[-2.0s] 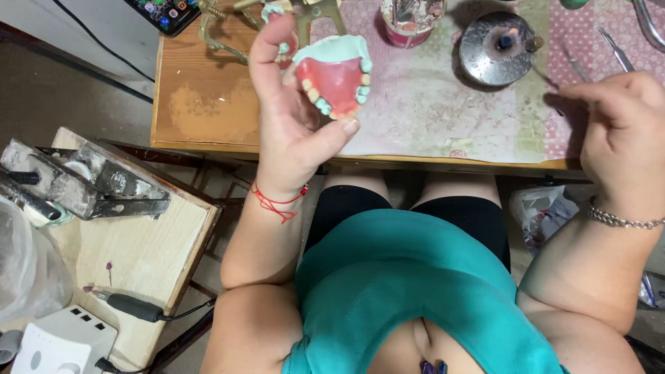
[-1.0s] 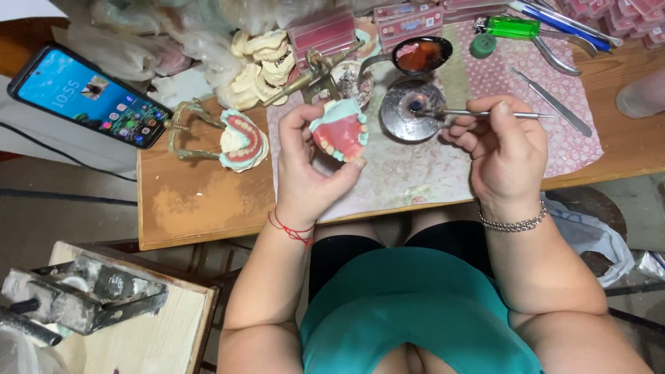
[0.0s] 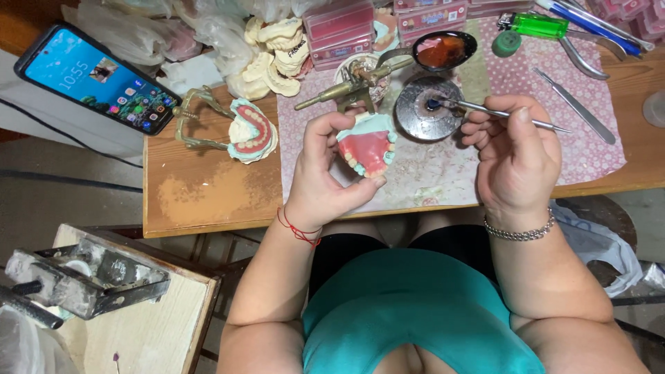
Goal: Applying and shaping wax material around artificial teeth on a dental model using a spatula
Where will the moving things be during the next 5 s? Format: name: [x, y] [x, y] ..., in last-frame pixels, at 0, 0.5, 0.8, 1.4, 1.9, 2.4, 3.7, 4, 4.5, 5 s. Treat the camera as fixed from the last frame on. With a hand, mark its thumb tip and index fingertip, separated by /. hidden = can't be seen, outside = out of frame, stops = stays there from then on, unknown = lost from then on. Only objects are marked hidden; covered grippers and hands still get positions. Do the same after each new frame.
upper dental model with pink wax on brass articulator arm: [366, 142] [366, 144] [367, 142] [368, 145] [378, 158] [376, 158] [368, 145] stops
metal wax spatula: [499, 113] [501, 115] [527, 78] [522, 71] [476, 123] [480, 124] [512, 84] [481, 132] [482, 148] [534, 61]
left hand: [379, 179]/[348, 126] [380, 179]/[351, 125] [379, 177]/[351, 122] [378, 178]/[354, 122] [378, 194]/[375, 133] [376, 192]/[372, 132] [384, 182]/[349, 127] [381, 181]/[352, 124] [382, 181]/[357, 127] [387, 183]/[357, 126]
right hand: [519, 110]/[494, 105] [520, 111]/[495, 106] [543, 72]/[529, 73] [551, 55]/[531, 64] [484, 110]/[476, 112] [488, 117]/[480, 112] [527, 70]/[507, 73] [485, 122]/[470, 124] [477, 145]/[474, 140] [554, 49]/[533, 51]

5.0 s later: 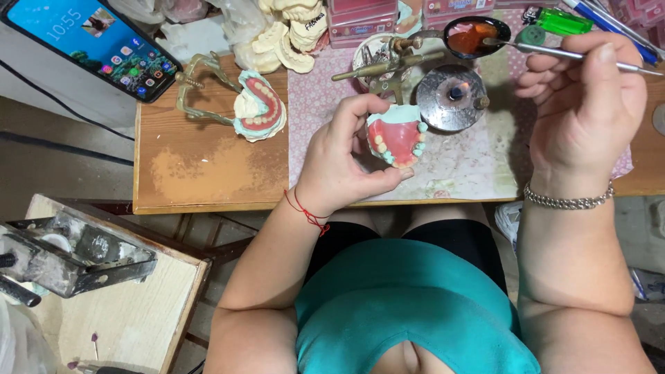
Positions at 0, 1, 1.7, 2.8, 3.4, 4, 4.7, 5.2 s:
upper dental model with pink wax on brass articulator arm: [395, 132] [390, 128] [386, 125] [375, 117] [388, 131] [389, 133] [391, 134] [395, 132]
metal wax spatula: [574, 56] [483, 198] [542, 136] [509, 142] stops
left hand: [407, 173]/[382, 109] [403, 172]/[374, 107] [401, 168]/[371, 105] [387, 162]/[361, 96] [405, 178]/[383, 97] [405, 176]/[386, 102] [409, 178]/[389, 103] [407, 169]/[383, 107]
right hand: [600, 45]/[572, 45] [481, 202]/[465, 190] [579, 144]/[548, 134] [532, 131]/[507, 137] stops

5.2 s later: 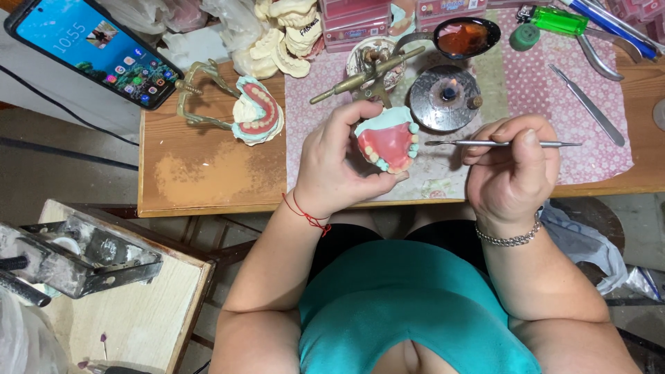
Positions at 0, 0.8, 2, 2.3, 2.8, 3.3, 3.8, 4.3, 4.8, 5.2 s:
metal wax spatula: [504, 143] [546, 68] [469, 184] [475, 190] [499, 169] [488, 167] [489, 172] [549, 59] [543, 67] [462, 158]
right hand: [526, 133]/[502, 139] [554, 52]/[538, 57] [457, 180]/[453, 171] [466, 187]/[462, 177] [492, 165]/[482, 154] [487, 164]/[472, 157] [480, 171]/[466, 160] [568, 48]/[549, 46] [565, 55]/[540, 54] [481, 154]/[459, 154]

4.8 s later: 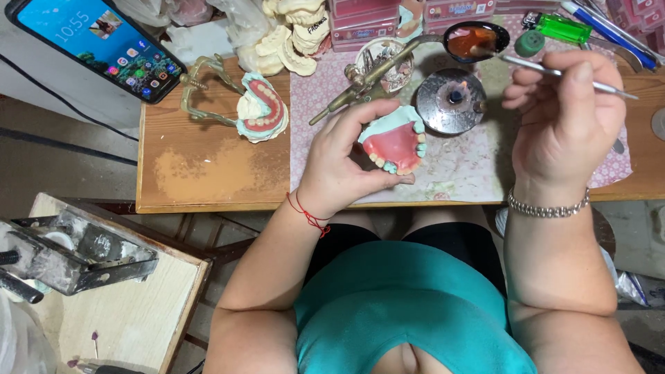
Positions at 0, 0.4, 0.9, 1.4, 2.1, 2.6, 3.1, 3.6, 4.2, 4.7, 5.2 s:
upper dental model with pink wax on brass articulator arm: [392, 137] [386, 136] [387, 136] [387, 135] [385, 131] [385, 131] [384, 129] [386, 131] [385, 130] stops
metal wax spatula: [556, 74] [475, 162] [474, 176] [475, 195] [445, 226] [565, 77] [542, 112] [470, 171] [476, 188] [443, 225] [432, 224]
left hand: [412, 181]/[392, 106] [409, 181]/[385, 105] [410, 183]/[384, 106] [409, 178]/[386, 105] [393, 168]/[380, 103] [412, 172]/[380, 102] [413, 171]/[380, 99] [408, 170]/[382, 102] [406, 168]/[380, 102] [399, 164]/[377, 100] [391, 161]/[377, 96]
right hand: [579, 63]/[553, 61] [495, 158]/[470, 158] [479, 180]/[464, 169] [474, 194]/[458, 188] [433, 228]/[424, 213] [583, 63]/[561, 65] [578, 105]/[546, 102] [480, 171]/[463, 163] [484, 191]/[465, 177] [432, 237]/[423, 214] [418, 235]/[413, 214]

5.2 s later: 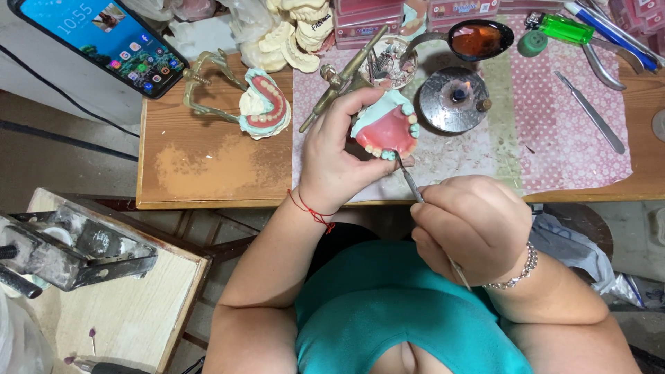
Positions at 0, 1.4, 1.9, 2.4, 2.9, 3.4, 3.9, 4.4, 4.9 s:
metal wax spatula: [433, 221] [530, 171] [560, 65] [495, 145] [467, 160] [474, 163] [472, 168] [476, 166] [488, 161]
left hand: [392, 158]/[379, 93] [413, 164]/[380, 96] [404, 160]/[378, 94] [409, 163]/[385, 88] [412, 166]/[386, 90] [408, 162]/[386, 89] [409, 163]/[384, 89] [408, 163]/[385, 90] [402, 162]/[385, 90]
right hand: [419, 231]/[415, 211] [546, 168]/[526, 161] [578, 49]/[555, 55] [523, 140]/[495, 139] [482, 156]/[463, 154] [490, 160]/[472, 157] [485, 172]/[470, 161] [483, 167]/[474, 154] [496, 161]/[493, 147]

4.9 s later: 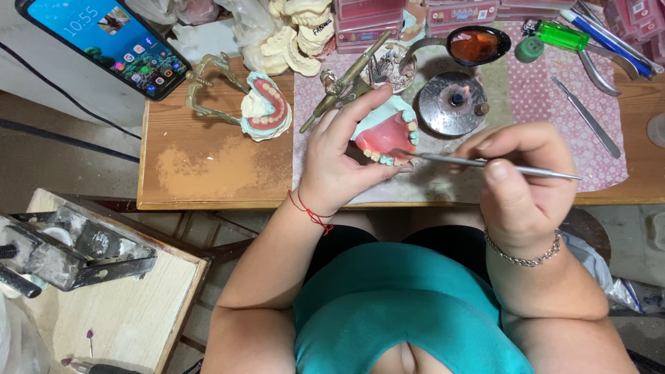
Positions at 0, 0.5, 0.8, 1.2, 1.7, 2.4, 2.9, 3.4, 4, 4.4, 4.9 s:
upper dental model with pink wax on brass articulator arm: [384, 129] [384, 127] [385, 128] [384, 127] [383, 127] [385, 127] [397, 139] [410, 147] [413, 152] stops
metal wax spatula: [486, 164] [479, 164] [481, 171] [476, 184] [483, 194] [576, 98] [576, 66] [559, 66] [517, 133] [527, 144] [530, 141]
left hand: [401, 165]/[385, 94] [406, 164]/[384, 93] [408, 166]/[383, 93] [407, 165]/[382, 94] [408, 164]/[382, 92] [408, 163]/[381, 94] [415, 174]/[395, 107] [414, 176]/[405, 118] [408, 176]/[414, 124] stops
right hand: [494, 164]/[491, 150] [498, 161]/[478, 157] [498, 168]/[479, 164] [489, 190]/[469, 177] [491, 206]/[473, 186] [599, 98]/[588, 90] [593, 55]/[577, 56] [581, 53]/[561, 57] [532, 123]/[515, 125] [534, 137]/[522, 132] [532, 133]/[520, 132]

